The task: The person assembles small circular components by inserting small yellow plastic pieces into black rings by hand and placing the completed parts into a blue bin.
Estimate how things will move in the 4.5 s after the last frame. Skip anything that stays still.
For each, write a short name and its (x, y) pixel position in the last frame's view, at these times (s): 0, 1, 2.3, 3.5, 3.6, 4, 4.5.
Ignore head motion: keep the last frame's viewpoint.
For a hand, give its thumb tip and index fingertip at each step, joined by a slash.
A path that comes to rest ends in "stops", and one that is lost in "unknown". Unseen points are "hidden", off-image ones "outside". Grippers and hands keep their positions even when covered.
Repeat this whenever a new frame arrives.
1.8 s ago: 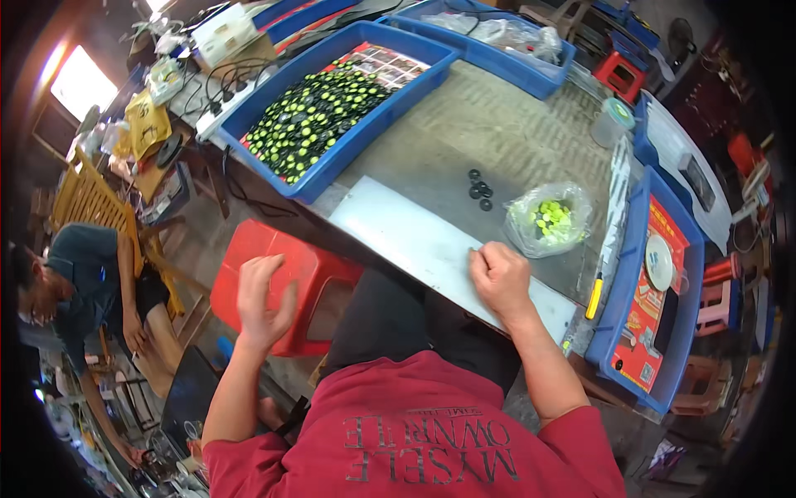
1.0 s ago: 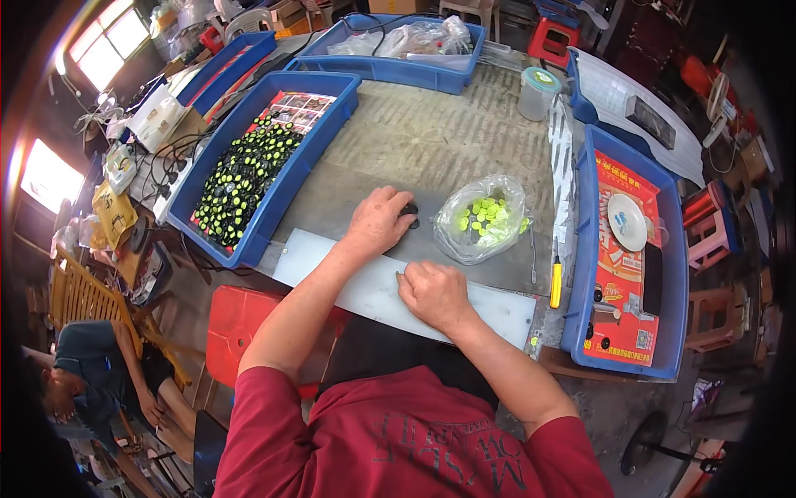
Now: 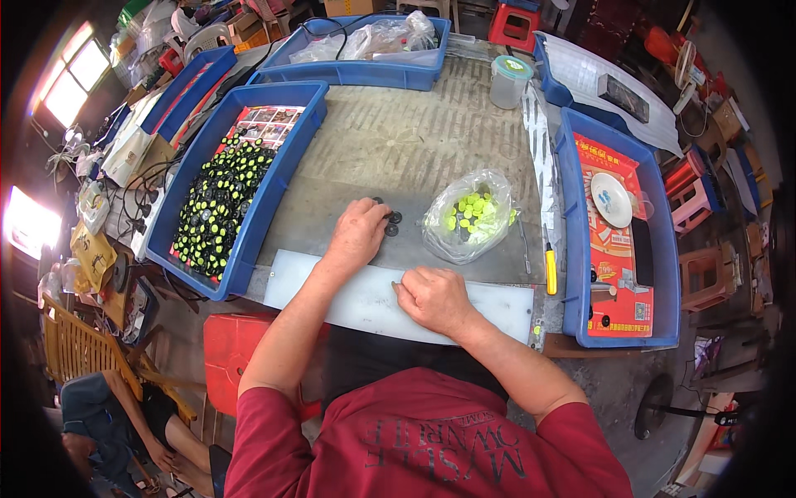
black plastic ring: hidden (386, 213) (413, 266) (418, 269) stops
left hand: (383, 221)/(388, 209) (383, 217)/(387, 210) (414, 268)/(416, 260) (422, 272)/(425, 264) stops
right hand: (401, 286)/(415, 289) (401, 285)/(415, 288) (435, 254)/(434, 257) (473, 221)/(478, 218) (474, 220)/(479, 218) (479, 219)/(483, 217) (446, 261)/(449, 266)

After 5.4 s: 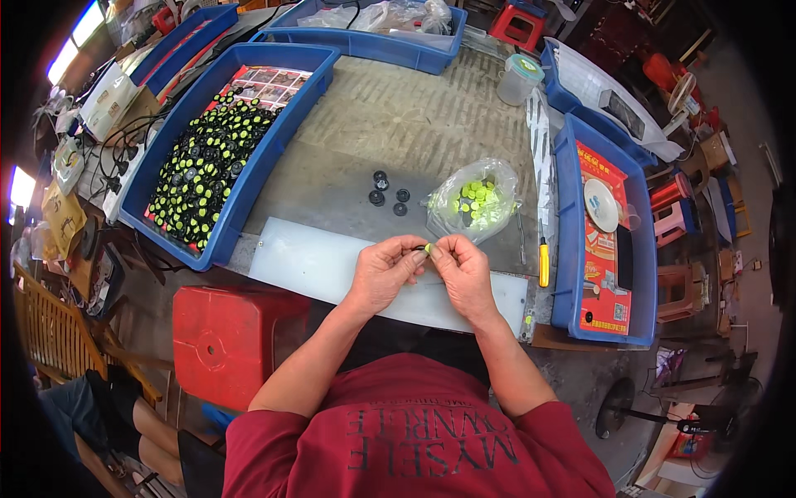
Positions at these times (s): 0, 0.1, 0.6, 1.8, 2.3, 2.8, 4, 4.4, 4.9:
black plastic ring: (420, 249) (422, 247) (422, 245) (423, 249) (423, 248) (420, 247) hidden (207, 168) hidden
left hand: (423, 253)/(427, 242) (425, 256)/(428, 239) (422, 253)/(426, 235) (419, 254)/(428, 242) (420, 252)/(428, 240) (423, 253)/(428, 242) (424, 278)/(427, 271) (204, 171)/(205, 165) (196, 153)/(193, 143)
right hand: (434, 248)/(434, 253) (436, 246)/(437, 252) (437, 248)/(437, 255) (431, 247)/(437, 253) (433, 244)/(434, 252) (430, 244)/(433, 251) (436, 268)/(444, 282) (443, 268)/(448, 283) (438, 275)/(443, 286)

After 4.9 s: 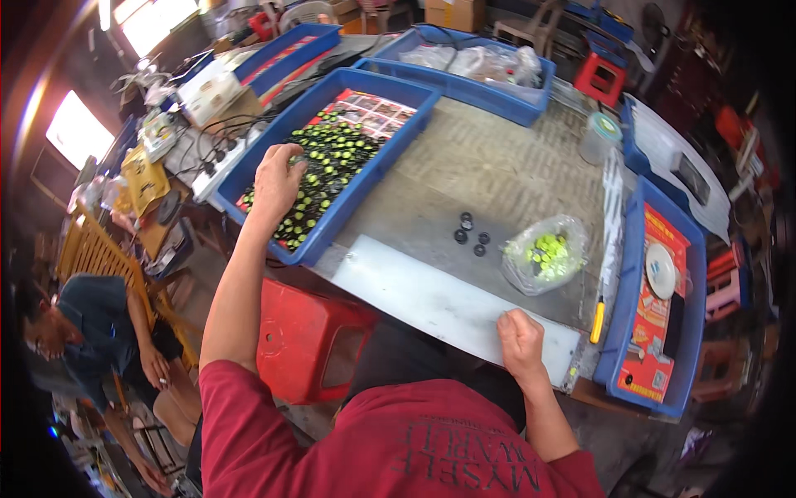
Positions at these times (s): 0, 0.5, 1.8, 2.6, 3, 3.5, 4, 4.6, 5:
black plastic ring: (460, 235) (459, 236) (498, 305) (500, 307) (495, 306) (495, 305) (493, 300) (497, 305) (498, 306)
small yellow plastic piece: hidden hidden hidden hidden hidden hidden (536, 276) (505, 308) (503, 307)
left hand: (301, 161)/(299, 151) (460, 243)/(458, 228) (493, 303)/(502, 304) (496, 305)/(506, 304) (492, 310)/(496, 306) (492, 310)/(498, 305) (492, 303)/(498, 296) (498, 306)/(505, 297) (499, 310)/(506, 302)
right hand: (502, 315)/(505, 326) (497, 313)/(502, 325) (501, 313)/(506, 301) (504, 309)/(508, 307) (552, 271)/(553, 269) (540, 260)/(542, 263) (542, 277)/(540, 278) (513, 307)/(508, 307) (510, 309)/(510, 309)

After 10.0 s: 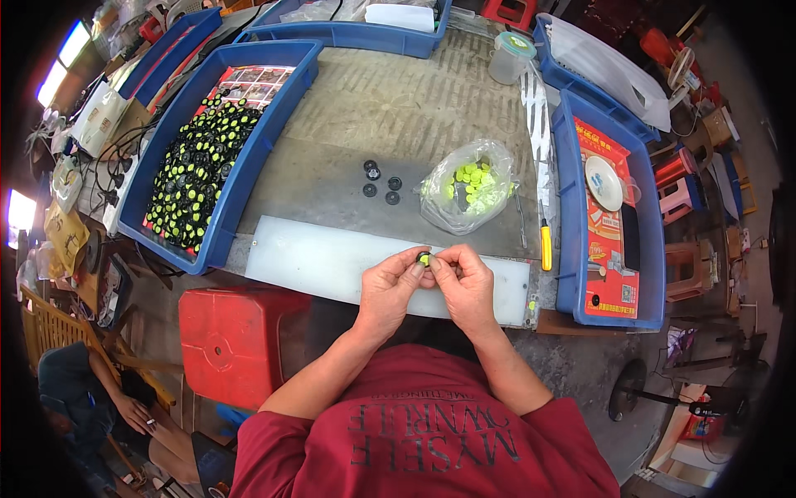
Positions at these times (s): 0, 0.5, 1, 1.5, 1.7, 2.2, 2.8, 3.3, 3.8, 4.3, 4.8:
black plastic ring: (424, 258) (423, 258) (427, 268) hidden hidden hidden hidden (311, 216) hidden hidden hidden
left hand: (424, 264)/(428, 249) (427, 267)/(430, 248) (430, 274)/(434, 263) (440, 286)/(440, 289) (438, 285)/(442, 288) (437, 285)/(439, 288) (437, 278)/(440, 285) (309, 217)/(312, 206) (165, 169)/(156, 159) (362, 197)/(360, 178) (370, 194)/(368, 185)
right hand: (436, 259)/(436, 261) (435, 259)/(436, 262) (438, 261)/(441, 265) (427, 270)/(444, 283) (425, 270)/(445, 286) (425, 270)/(446, 286) (426, 266)/(447, 282) (448, 253)/(461, 271) (433, 263)/(448, 278) stops

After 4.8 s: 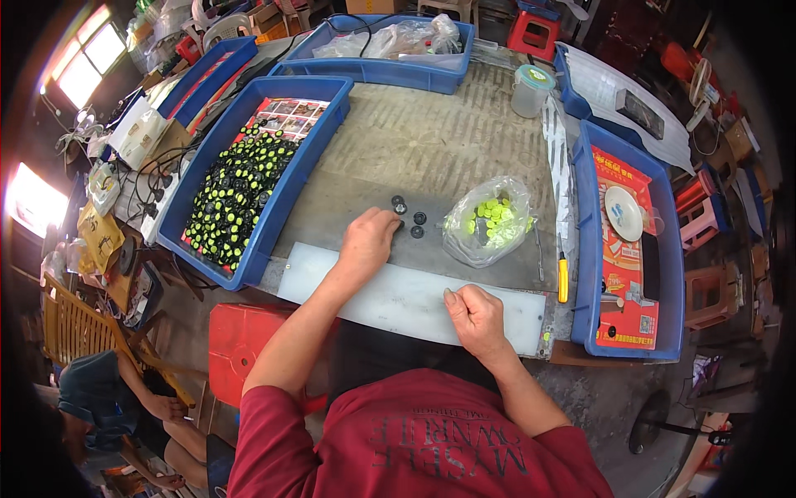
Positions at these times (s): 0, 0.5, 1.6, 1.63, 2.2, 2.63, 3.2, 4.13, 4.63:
black plastic ring: (399, 224) (452, 280) (451, 285) (451, 285) (450, 287) (450, 285) (448, 280) (450, 287) (452, 288)
left hand: (400, 225)/(399, 217) (444, 274)/(447, 276) (451, 288)/(454, 284) (451, 288)/(454, 284) (452, 291)/(454, 285) (451, 289)/(453, 282) (448, 280)/(453, 272) (453, 292)/(456, 282) (455, 292)/(460, 281)
right hand: (450, 293)/(464, 306) (460, 286)/(463, 285) (495, 228)/(503, 228) (495, 226)/(502, 227) (499, 221)/(504, 220) (494, 225)/(497, 224) (465, 278)/(460, 278) (464, 288)/(464, 284) (467, 288)/(464, 290)

